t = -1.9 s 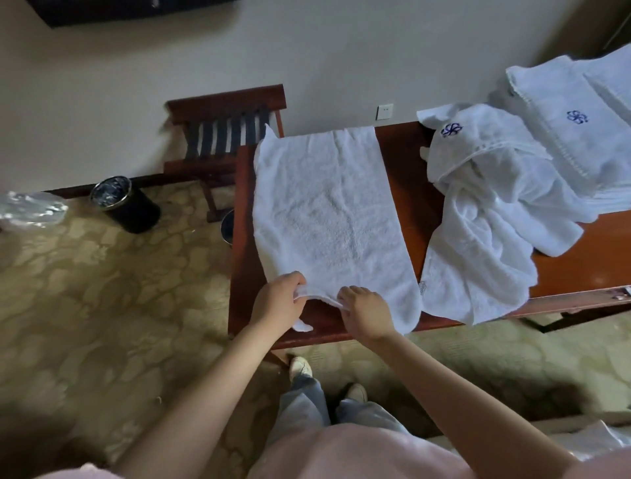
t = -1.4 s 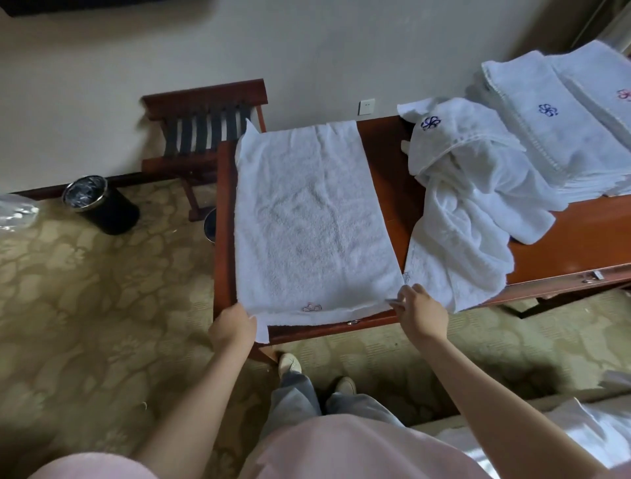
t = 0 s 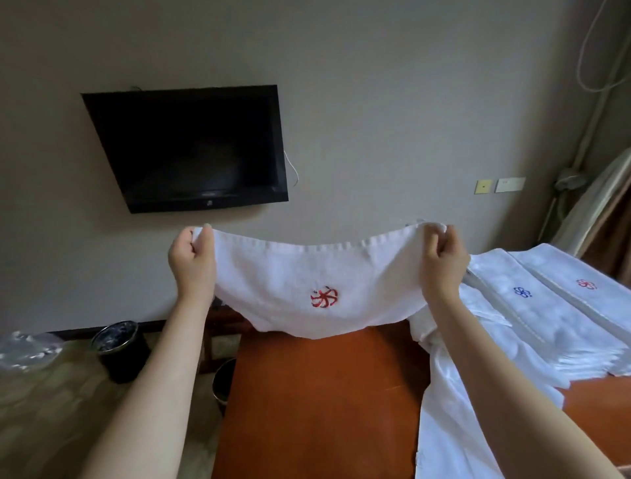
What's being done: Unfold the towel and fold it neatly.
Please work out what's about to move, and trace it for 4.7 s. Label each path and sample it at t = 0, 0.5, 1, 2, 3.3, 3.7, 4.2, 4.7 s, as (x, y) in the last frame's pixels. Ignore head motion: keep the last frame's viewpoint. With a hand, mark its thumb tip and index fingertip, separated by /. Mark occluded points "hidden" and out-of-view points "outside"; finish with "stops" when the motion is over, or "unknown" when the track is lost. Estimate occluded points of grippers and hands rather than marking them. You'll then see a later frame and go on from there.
white towel with red flower logo: (320, 288) (319, 353) (317, 351) (323, 353) (323, 358) (326, 344) (315, 244) (320, 276)
left hand: (208, 229)/(201, 254) (239, 290)/(234, 303) (255, 308)/(252, 316) (270, 310)/(266, 314) (275, 311)/(273, 311) (269, 292)/(269, 298) (248, 226)/(249, 229) (248, 224)/(245, 226)
right hand: (435, 232)/(436, 248) (400, 286)/(399, 298) (378, 301)/(378, 310) (376, 310)/(378, 317) (368, 309)/(372, 308) (376, 289)/(380, 292) (377, 214)/(378, 218) (379, 210)/(378, 215)

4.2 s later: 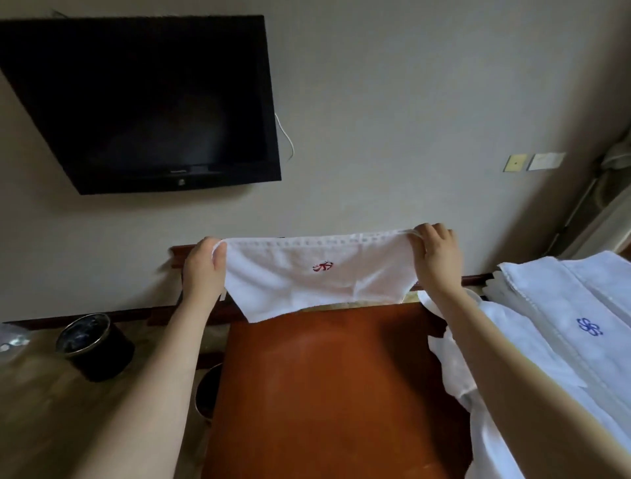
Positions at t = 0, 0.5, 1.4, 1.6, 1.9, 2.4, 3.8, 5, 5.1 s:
white towel with red flower logo: (320, 275) (328, 329) (332, 384) (335, 408) (337, 400) (337, 391) (337, 391) (336, 388) (337, 384)
left hand: (220, 246)/(222, 249) (219, 246)/(215, 246) (229, 353)/(223, 361) (237, 391)/(229, 401) (249, 364)/(242, 375) (264, 344)/(259, 353) (309, 347)/(303, 350) (309, 345)/(306, 341) (314, 346)/(314, 344)
right hand: (416, 233)/(416, 236) (420, 228)/(416, 233) (422, 345)/(426, 355) (417, 384)/(433, 397) (413, 369)/(423, 379) (408, 358)/(414, 369) (352, 353)/(359, 354) (392, 358)/(399, 358) (377, 352)/(380, 348)

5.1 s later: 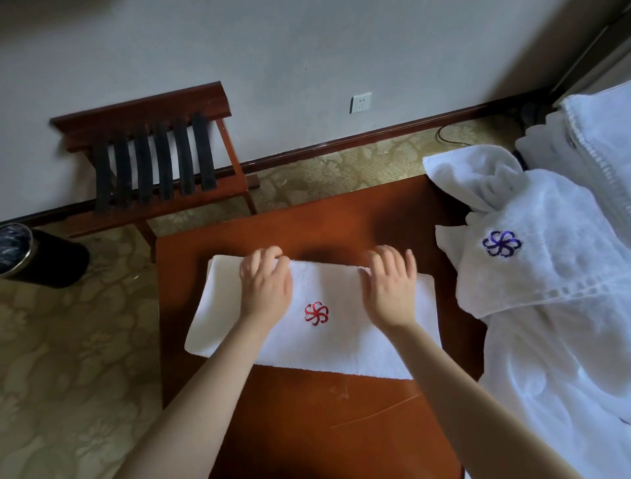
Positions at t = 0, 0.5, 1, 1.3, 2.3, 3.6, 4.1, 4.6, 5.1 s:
white towel with red flower logo: (317, 315) (318, 315) (320, 314) (319, 315) (294, 320) (406, 301) outside outside outside
left hand: (279, 269)/(280, 265) (301, 303)/(300, 274) (315, 316)/(316, 293) (318, 328)/(317, 294) (240, 299)/(198, 276) (278, 309)/(247, 254) outside outside outside
right hand: (369, 268)/(372, 258) (368, 302)/(379, 275) (402, 322)/(435, 293) (402, 328)/(431, 280) (366, 312)/(356, 246) (542, 303)/(588, 248) outside outside outside

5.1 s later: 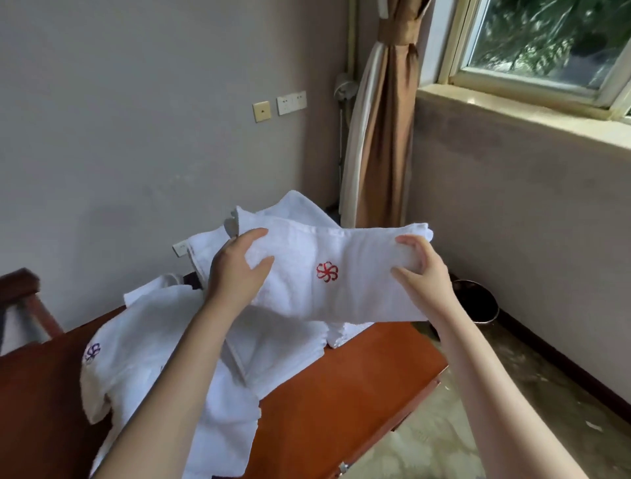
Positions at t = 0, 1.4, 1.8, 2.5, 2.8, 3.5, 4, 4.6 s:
white towel with red flower logo: (328, 272) (328, 244) (328, 244) (320, 250) (317, 258) (319, 254) (319, 251) (313, 252)
left hand: (271, 258)/(267, 233) (303, 182)/(319, 173) (301, 194)/(318, 179) (281, 183)/(283, 158) (280, 205)/(275, 190) (269, 219)/(260, 228) (270, 214)/(252, 226) (260, 210)/(261, 215)
right hand: (397, 273)/(394, 243) (368, 284)/(372, 272) (335, 218)/(346, 198) (308, 193)/(307, 189) (302, 207)/(307, 203) (300, 201)/(305, 201) (303, 204)/(311, 200) (302, 197)/(306, 197)

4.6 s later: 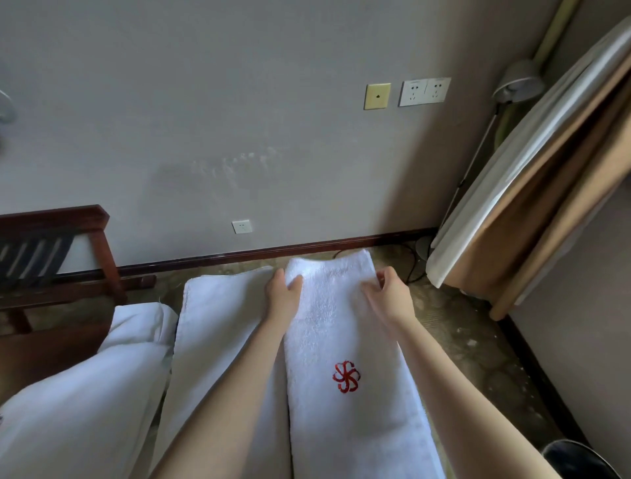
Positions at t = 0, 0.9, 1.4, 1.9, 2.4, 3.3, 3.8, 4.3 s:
white towel with red flower logo: (348, 375) (355, 394) (354, 400) (355, 413) (351, 410) (353, 399) stops
left hand: (297, 274)/(294, 283) (318, 376)/(289, 364) outside/(294, 472) outside/(294, 454) outside outside outside outside
right hand: (366, 281)/(374, 281) (385, 384)/(407, 358) outside/(438, 448) outside/(453, 469) outside outside outside outside

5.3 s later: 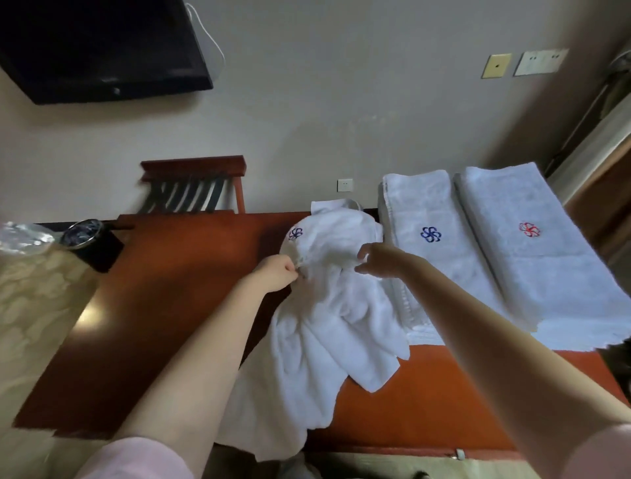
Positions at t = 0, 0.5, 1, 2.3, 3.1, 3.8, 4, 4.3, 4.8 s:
white towel with purple flower logo: (333, 252) (332, 249) (300, 242) (180, 287) (185, 290) (184, 299) stops
left hand: (295, 277)/(290, 286) (292, 249)/(293, 244) (262, 202)/(265, 210) (151, 262)/(153, 260) (151, 210)/(159, 200) (143, 287)/(138, 283) (139, 266)/(140, 266) (137, 275)/(129, 274) (120, 331)/(115, 325)
right hand: (357, 269)/(362, 260) (334, 252)/(341, 253) (282, 174)/(286, 180) (151, 205)/(152, 220) (211, 222)/(218, 221) (197, 307)/(216, 302) (197, 277)/(209, 280) (215, 269)/(250, 269) (186, 309)/(189, 311)

